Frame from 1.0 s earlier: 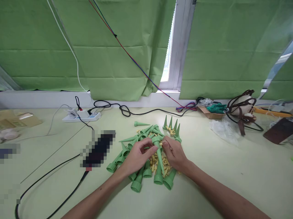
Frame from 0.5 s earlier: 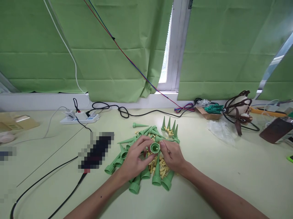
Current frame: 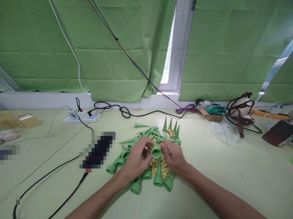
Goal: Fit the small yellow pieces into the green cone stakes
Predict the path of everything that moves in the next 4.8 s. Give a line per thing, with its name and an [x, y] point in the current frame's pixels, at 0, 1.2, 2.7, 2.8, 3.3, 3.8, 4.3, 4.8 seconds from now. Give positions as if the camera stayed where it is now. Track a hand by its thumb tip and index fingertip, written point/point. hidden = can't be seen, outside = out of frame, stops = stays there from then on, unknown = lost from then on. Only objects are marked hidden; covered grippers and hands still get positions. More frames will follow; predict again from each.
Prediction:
green cone stake: [156, 150] [155, 148] [153, 147] [153, 147] [157, 143] [157, 149] stops
left hand: [149, 153]/[154, 149] [156, 148]/[151, 157] [155, 150]/[159, 144] [154, 149]/[159, 143] [154, 143]/[153, 154] [155, 144]/[153, 157] [157, 148]/[154, 153] [159, 155]/[154, 151]
right hand: [162, 144]/[167, 155] [161, 145]/[162, 152] [160, 144]/[164, 154] [160, 144]/[164, 153] [166, 141]/[167, 150] [162, 144]/[162, 151] [162, 144]/[161, 150] [163, 144]/[165, 153]

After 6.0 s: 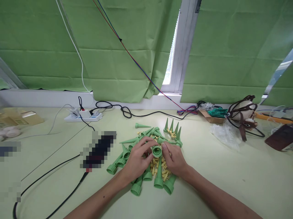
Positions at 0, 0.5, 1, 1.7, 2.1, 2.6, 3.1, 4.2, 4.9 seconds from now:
green cone stake: [157, 151] [157, 147] [157, 149] [156, 147] [155, 150] [155, 148] [159, 144] [160, 153] [158, 148]
left hand: [151, 152]/[159, 147] [155, 142]/[154, 154] [158, 148]/[156, 156] [159, 151]/[153, 154] [158, 154]/[161, 153] [157, 151]/[161, 149] [156, 144]/[154, 152] [160, 151]/[154, 156] [160, 154]/[157, 147]
right hand: [162, 146]/[166, 156] [164, 144]/[166, 154] [162, 147]/[165, 155] [161, 146]/[165, 155] [161, 146]/[165, 156] [161, 145]/[164, 154] [166, 141]/[169, 151] [164, 143]/[165, 151] [165, 145]/[167, 154]

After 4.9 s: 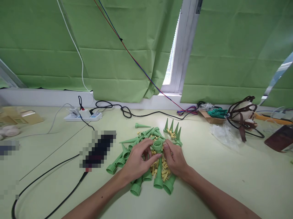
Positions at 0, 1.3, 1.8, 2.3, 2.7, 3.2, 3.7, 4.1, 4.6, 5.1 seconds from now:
left hand: [160, 154]/[157, 147] [150, 150]/[155, 145] [154, 143]/[151, 155] [158, 146]/[155, 153] [158, 147]/[154, 151] [157, 147]/[153, 151] [156, 150]/[158, 151] [156, 149]/[159, 147] [154, 143]/[150, 157] [156, 146]/[151, 158]

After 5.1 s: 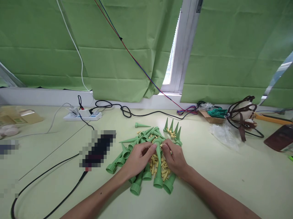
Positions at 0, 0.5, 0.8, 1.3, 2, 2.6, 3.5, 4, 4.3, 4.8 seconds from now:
left hand: [156, 145]/[151, 158] [158, 149]/[153, 154] [160, 152]/[157, 146] [157, 152]/[161, 146] [155, 150]/[156, 150] [154, 145]/[151, 160] [159, 151]/[151, 156] [156, 153]/[162, 151] [156, 150]/[161, 151] [160, 152]/[157, 157]

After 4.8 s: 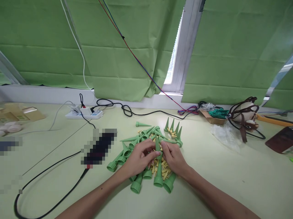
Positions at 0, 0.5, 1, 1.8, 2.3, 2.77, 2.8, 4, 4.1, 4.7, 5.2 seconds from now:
green cone stake: [158, 148] [157, 150] [157, 150] [154, 146] [155, 147] [155, 147] [155, 147] [155, 148] [155, 148] [155, 150] [152, 144]
small yellow valve piece: [161, 149] [160, 150] [159, 148] [157, 150] [157, 151] [156, 151] [156, 151] [156, 152] [156, 152] [156, 153] [154, 148]
left hand: [161, 151]/[158, 156] [161, 151]/[156, 156] [161, 149]/[155, 152] [158, 143]/[160, 145] [158, 143]/[155, 150] [158, 143]/[155, 151] [158, 143]/[155, 151] [157, 143]/[156, 152] [157, 143]/[156, 152] [155, 141]/[157, 151] [156, 141]/[153, 149]
right hand: [161, 142]/[166, 155] [161, 145]/[166, 156] [161, 146]/[165, 156] [155, 152]/[162, 160] [154, 154]/[162, 161] [153, 154]/[162, 162] [153, 154]/[162, 162] [154, 156]/[162, 165] [154, 156]/[162, 165] [154, 155]/[162, 164] [156, 152]/[165, 161]

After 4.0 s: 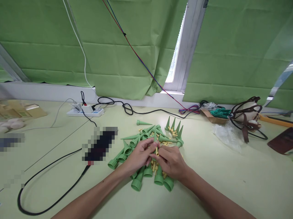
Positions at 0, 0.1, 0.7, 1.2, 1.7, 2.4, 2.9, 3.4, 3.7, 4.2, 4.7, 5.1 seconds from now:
green cone stake: [156, 147] [156, 147] [156, 148] [153, 143] [154, 157] stops
left hand: [158, 141]/[157, 150] [158, 142]/[157, 150] [156, 139]/[158, 149] [157, 139]/[153, 147] [157, 146]/[157, 143] [155, 147]/[157, 151] [156, 147]/[156, 152] [156, 146]/[156, 151] [155, 140]/[154, 147] [155, 140]/[152, 150] [156, 142]/[154, 149] [161, 152]/[157, 155]
right hand: [155, 154]/[163, 164] [155, 154]/[163, 164] [155, 154]/[162, 163] [157, 150]/[166, 160] [165, 139]/[167, 147] [165, 143]/[163, 145] [165, 144]/[164, 148] [165, 142]/[164, 146] [162, 142]/[161, 144] [159, 146]/[157, 147] [162, 143]/[158, 143] [163, 142]/[159, 142]

